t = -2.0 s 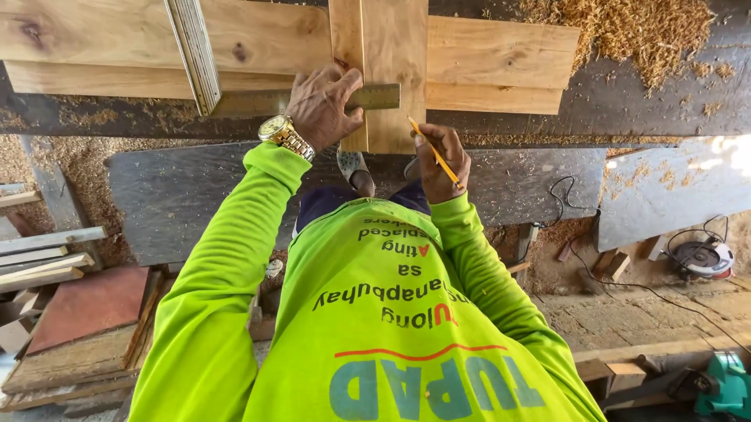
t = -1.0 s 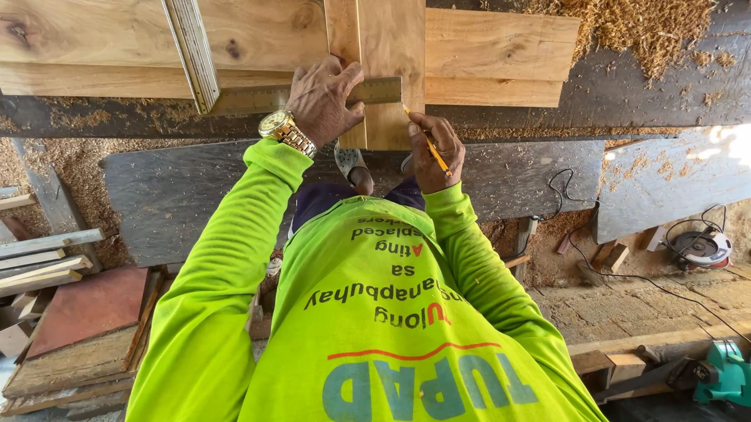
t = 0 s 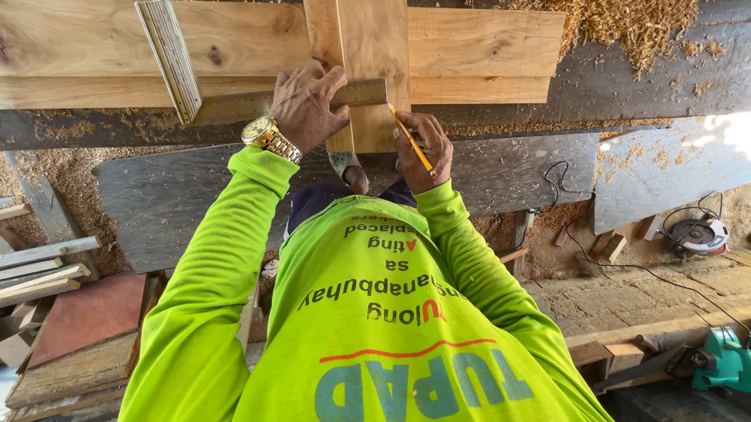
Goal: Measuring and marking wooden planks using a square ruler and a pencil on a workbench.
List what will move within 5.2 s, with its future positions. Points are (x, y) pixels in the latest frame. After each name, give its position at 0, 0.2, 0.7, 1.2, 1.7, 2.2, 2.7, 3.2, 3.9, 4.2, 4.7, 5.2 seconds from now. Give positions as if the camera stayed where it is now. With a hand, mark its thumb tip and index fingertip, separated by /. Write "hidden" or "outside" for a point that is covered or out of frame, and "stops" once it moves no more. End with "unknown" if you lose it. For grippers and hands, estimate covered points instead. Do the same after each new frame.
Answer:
metal try square: (231, 108) (233, 107) (233, 107) (230, 110) (231, 111) (237, 147) (239, 148) (241, 147) (239, 148) (245, 145) stops
yellow pencil: (412, 141) (412, 141) (412, 139) (410, 140) (417, 145) (416, 180) (414, 183) (414, 182) (413, 180) (417, 179) stops
left hand: (346, 112)/(340, 82) (346, 113)/(341, 83) (346, 113)/(342, 81) (344, 113)/(340, 82) (345, 115)/(339, 84) (344, 152)/(341, 126) (347, 152)/(345, 127) (348, 154)/(347, 126) (349, 154)/(346, 126) (351, 152)/(349, 127) (354, 156)/(349, 132) (353, 158)/(349, 134)
right hand: (399, 132)/(400, 116) (400, 132)/(400, 116) (402, 131)/(400, 114) (400, 131)/(399, 115) (404, 134)/(404, 120) (404, 170)/(404, 157) (401, 174)/(402, 160) (401, 173)/(402, 159) (400, 170)/(401, 156) (405, 168)/(406, 154) stops

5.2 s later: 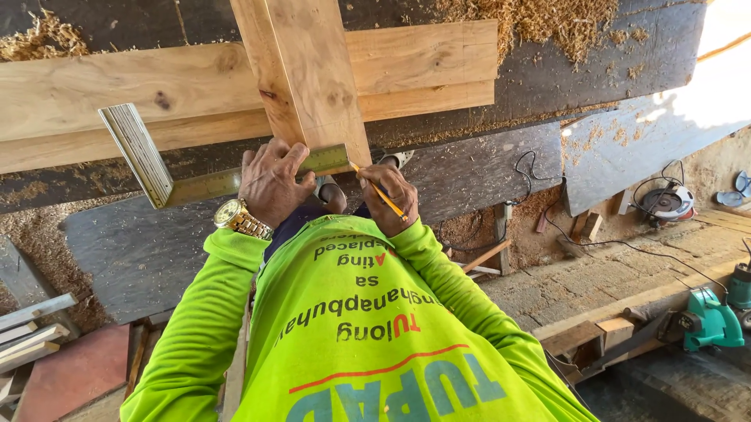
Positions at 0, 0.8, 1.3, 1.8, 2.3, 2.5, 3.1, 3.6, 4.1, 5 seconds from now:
metal try square: (204, 186) (206, 189) (209, 185) (154, 212) (75, 183) (11, 147) outside outside outside outside
yellow pencil: (379, 191) (380, 188) (383, 187) (404, 112) outside outside outside (326, 8) outside outside
long wooden plank with stepped edge: (300, 64) (300, 64) (300, 64) (300, 64) outside outside outside outside outside outside
left hand: (312, 179)/(304, 156) (312, 180)/(304, 157) (314, 176)/(307, 152) (249, 163)/(229, 141) (160, 109)/(119, 86) (97, 67)/(57, 46) outside outside outside outside
right hand: (365, 184)/(364, 174) (366, 182)/(365, 172) (370, 180)/(369, 171) (384, 103)/(388, 88) outside outside outside (284, 32)/outside outside outside

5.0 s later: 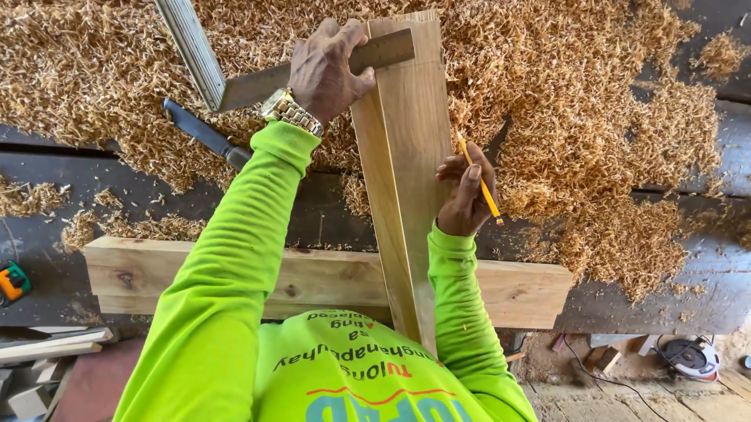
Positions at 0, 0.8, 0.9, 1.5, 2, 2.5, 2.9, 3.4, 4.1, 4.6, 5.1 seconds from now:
metal try square: (258, 86) (255, 84) (254, 84) (254, 84) (255, 85) (255, 85) (255, 85) (252, 83) (253, 83) (246, 71) (246, 69)
yellow pencil: (480, 179) (479, 137) (476, 132) (452, 101) (443, 94) (442, 96) (441, 93) (441, 96) (448, 83) (443, 75) (437, 72)
left hand: (369, 73)/(360, 36) (371, 76)/(362, 42) (371, 76)/(362, 41) (369, 76)/(361, 43) (368, 78)/(360, 46) (369, 81)/(359, 51) (369, 80)/(359, 50) (368, 78)/(358, 49) (366, 73)/(356, 45) (359, 59)/(346, 30) (362, 58)/(350, 25)
right hand: (479, 170)/(473, 145) (472, 127)/(467, 111) (466, 120)/(462, 107) (442, 86)/(439, 75) (430, 84)/(430, 72) (427, 87)/(428, 74) (426, 84)/(426, 73) (427, 84)/(426, 74) (440, 68)/(438, 57) (434, 60)/(430, 50) (430, 61)/(425, 50)

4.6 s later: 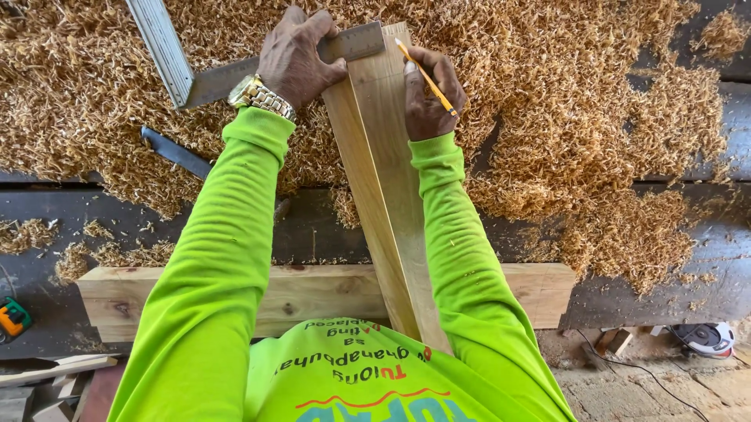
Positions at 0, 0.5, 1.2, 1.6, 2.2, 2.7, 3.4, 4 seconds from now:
metal try square: (225, 80) (225, 79) (224, 78) (222, 78) (220, 77) (291, 115) (273, 181) (108, 314)
yellow pencil: (427, 79) (421, 75) (415, 72) (415, 76) (418, 73) (434, 77) (397, 164) (307, 226)
long wooden plank with stepped edge: (392, 213) (392, 213) (392, 213) (392, 213) (392, 213) (408, 198) (358, 197) (301, 257)
left hand: (342, 63)/(327, 33) (344, 62)/(331, 29) (344, 63)/(330, 33) (343, 63)/(329, 36) (347, 64)/(332, 32) (317, 21)/(301, 5) (166, 86)/(181, 92) outside/(18, 259)
right hand: (417, 63)/(413, 53) (414, 64)/(408, 53) (405, 63)/(402, 51) (406, 63)/(401, 50) (406, 58)/(405, 47) (415, 67)/(433, 35) (370, 165)/(386, 132) (293, 225)/(282, 203)

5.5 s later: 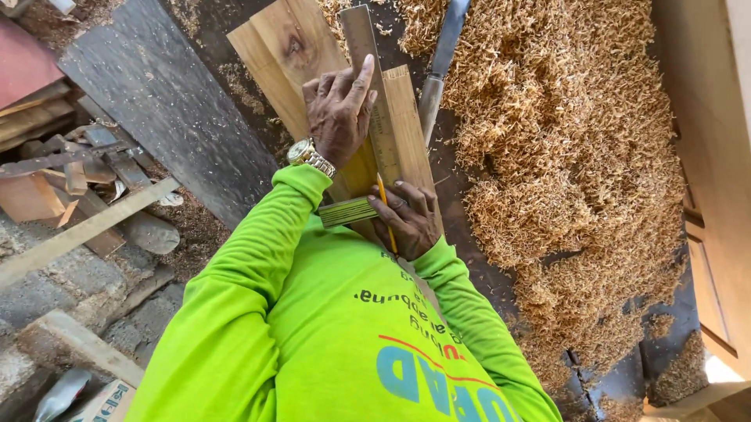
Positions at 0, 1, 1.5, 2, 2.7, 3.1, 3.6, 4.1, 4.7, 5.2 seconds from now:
left hand: (373, 92)/(369, 53) (380, 88)/(378, 50) (381, 87)/(378, 51) (382, 88)/(378, 50) (396, 127)/(376, 51) stops

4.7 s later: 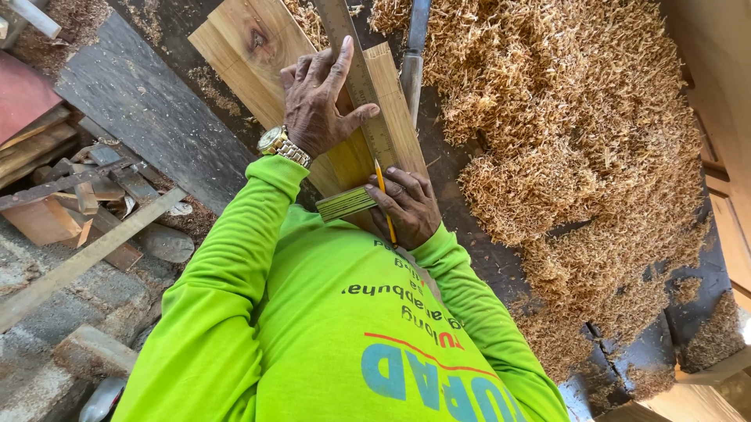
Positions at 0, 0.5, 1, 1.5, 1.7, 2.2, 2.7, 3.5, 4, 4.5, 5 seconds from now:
yellow pencil: (385, 203) (385, 202) (410, 143) (406, 133) (406, 132) (408, 126) (408, 132) (402, 138) (400, 139) (396, 134) (385, 113)
right hand: (375, 208)/(369, 187) (374, 210)/(370, 184) (402, 136)/(402, 121) (397, 127)/(392, 109) (395, 127)/(390, 108) (395, 121)/(390, 101) (396, 127)/(395, 108) (392, 136)/(391, 113) (392, 136)/(390, 111) (388, 131)/(386, 105) (375, 110)/(376, 82)

